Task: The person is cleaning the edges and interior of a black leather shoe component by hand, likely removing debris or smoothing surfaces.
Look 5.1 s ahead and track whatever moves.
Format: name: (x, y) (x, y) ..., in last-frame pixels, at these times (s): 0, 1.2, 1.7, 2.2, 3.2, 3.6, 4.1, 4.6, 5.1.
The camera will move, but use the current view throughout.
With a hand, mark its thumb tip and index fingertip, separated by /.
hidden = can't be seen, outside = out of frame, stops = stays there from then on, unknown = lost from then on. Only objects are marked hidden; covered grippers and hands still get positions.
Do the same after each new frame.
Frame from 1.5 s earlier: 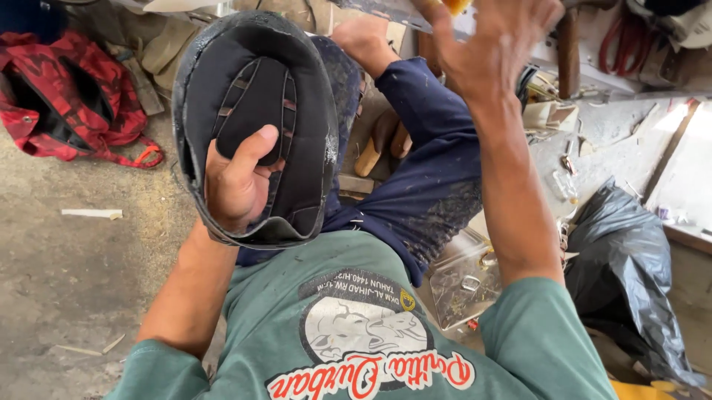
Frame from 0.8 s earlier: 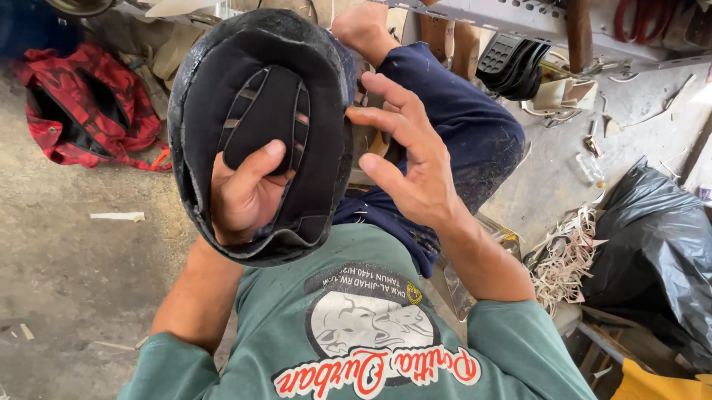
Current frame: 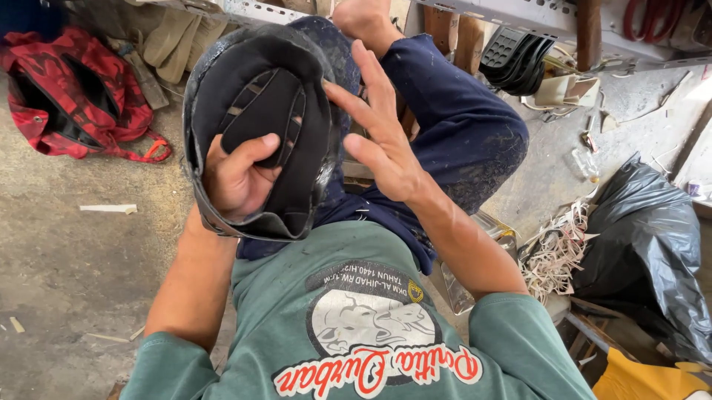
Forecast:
black leather shoe upper with glued edge: (263, 131) (237, 119) (238, 115) (235, 111) (245, 124) (254, 126) (288, 163) (258, 151) (319, 165)
left hand: (273, 138)/(281, 108) (254, 118)/(245, 76) (250, 108)/(246, 69) (273, 122)/(260, 74) (282, 122)/(278, 82) (286, 140)/(270, 84) (308, 185)/(315, 136) (302, 153)/(284, 109) (329, 190)/(338, 149)
right hand: (347, 138)/(327, 86) (319, 169)/(294, 123) (352, 138)/(329, 94) outside (345, 214)/(324, 178) (376, 179)/(356, 121) (390, 165)/(359, 101) (427, 184)/(445, 132) (466, 201)/(475, 144)

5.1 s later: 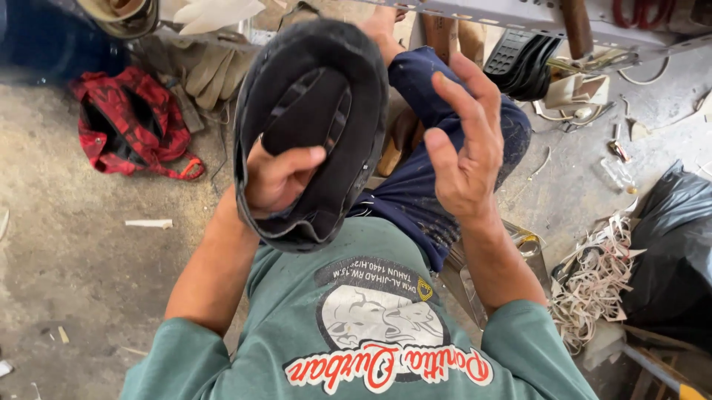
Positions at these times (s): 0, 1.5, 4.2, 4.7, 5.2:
black leather shoe upper with glued edge: (311, 131) (321, 96) outside stops
left hand: (320, 152)/(330, 119) (324, 93)/(313, 62) unknown
right hand: (432, 131)/(437, 80) (345, 112)/(392, 42) outside outside outside

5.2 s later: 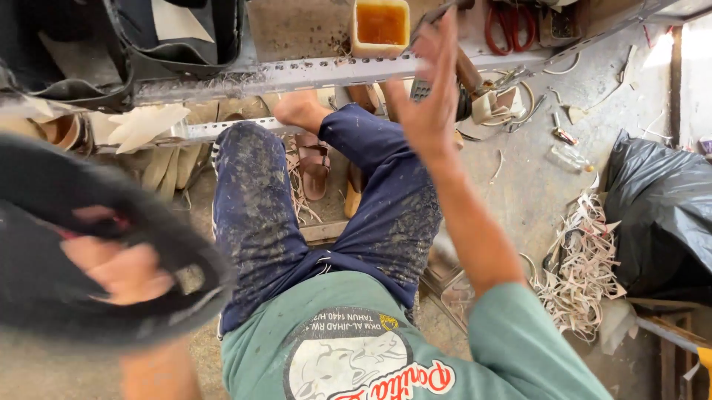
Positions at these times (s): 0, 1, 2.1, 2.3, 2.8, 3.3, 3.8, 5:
black leather shoe upper with grey lining: (100, 244) (222, 322) (226, 266) (213, 277) (209, 278) (188, 304) (212, 317) (244, 345)
left hand: (121, 237)/(105, 206) (287, 246)/(272, 267) (279, 256)/(272, 270) (270, 259)/(265, 272) (280, 266)/(273, 280) (263, 262)/(251, 279) (278, 267)/(280, 274) (276, 261)/(265, 271)
right hand: (388, 78)/(444, 24) (298, 239)/(321, 184) (289, 243)/(296, 188) (286, 235)/(298, 180) (287, 262)/(283, 204) (289, 264)/(294, 204) (282, 253)/(298, 188) (302, 263)/(304, 203)

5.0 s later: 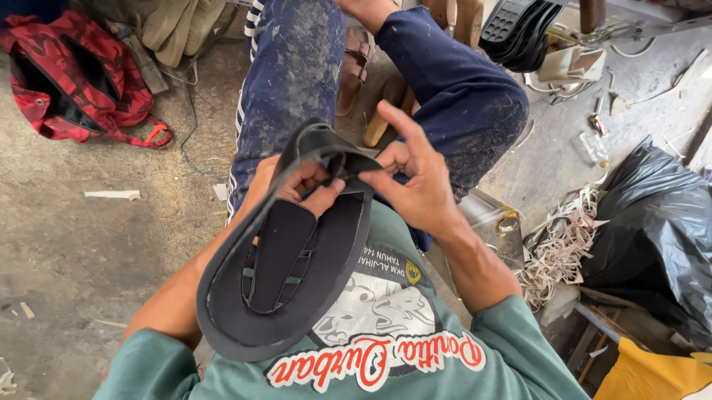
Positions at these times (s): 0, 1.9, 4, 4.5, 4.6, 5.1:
black leather shoe upper with grey lining: (287, 244) (274, 99) (252, 106) (233, 83) (240, 78) (252, 51)
left hand: (339, 163)/(322, 172) (267, 92)/(277, 76) (290, 71)/(300, 52) (269, 72)/(276, 49) (276, 71)/(283, 51) (284, 70)/(307, 41)
right hand: (366, 174)/(392, 104) outside unknown

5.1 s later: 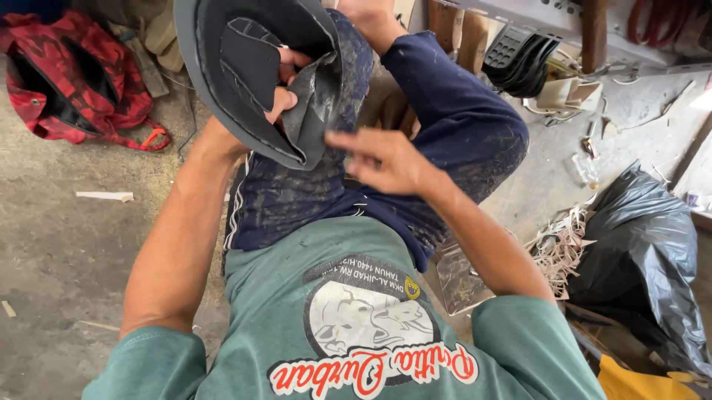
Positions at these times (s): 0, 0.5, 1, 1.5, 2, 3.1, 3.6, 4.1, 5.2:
black leather shoe upper with grey lining: (261, 72) (261, 94) (262, 89) (286, 142) (265, 147) (305, 149) (273, 161) (262, 140) (266, 140)
left hand: (293, 92)/(318, 64) (287, 93)/(304, 62) (288, 87)/(311, 57) (298, 111)/(287, 90) (284, 120)/(284, 100) (266, 99)/(282, 97) (283, 98)/(272, 90) (285, 87)/(291, 63) (291, 87)/(296, 53)
right hand: (349, 160)/(331, 135) (352, 145)/(318, 108) (364, 109)/(329, 80) unknown

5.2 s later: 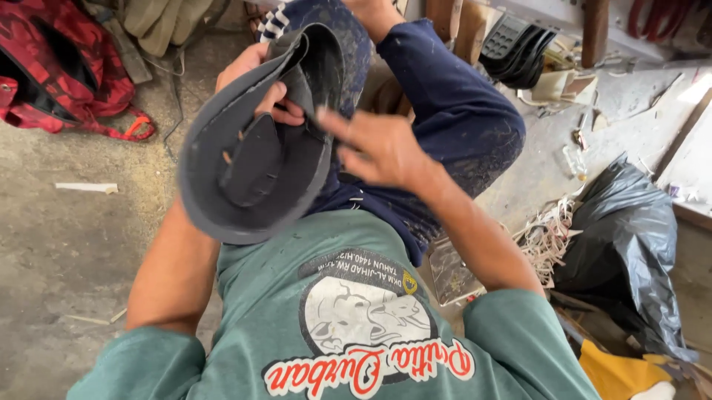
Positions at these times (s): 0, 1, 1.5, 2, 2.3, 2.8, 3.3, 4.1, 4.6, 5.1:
black leather shoe upper with grey lining: (261, 139) (268, 131) (271, 125) (226, 101) (213, 78) (214, 75) (230, 73) (254, 55) (319, 106) (308, 156)
left hand: (288, 84)/(293, 49) (285, 84)/(290, 61) (288, 79)/(297, 52) (269, 115)/(259, 105) (267, 104)/(282, 105) (268, 104)/(280, 90) (273, 94)/(291, 85) (277, 96)/(303, 92) (315, 98)/(290, 73) (301, 113)/(301, 98)
right hand: (341, 142)/(327, 109) (362, 118)/(324, 89) (367, 88)/(334, 43) (376, 133)/(359, 104) (346, 122)/(307, 99) (400, 44)/outside unknown

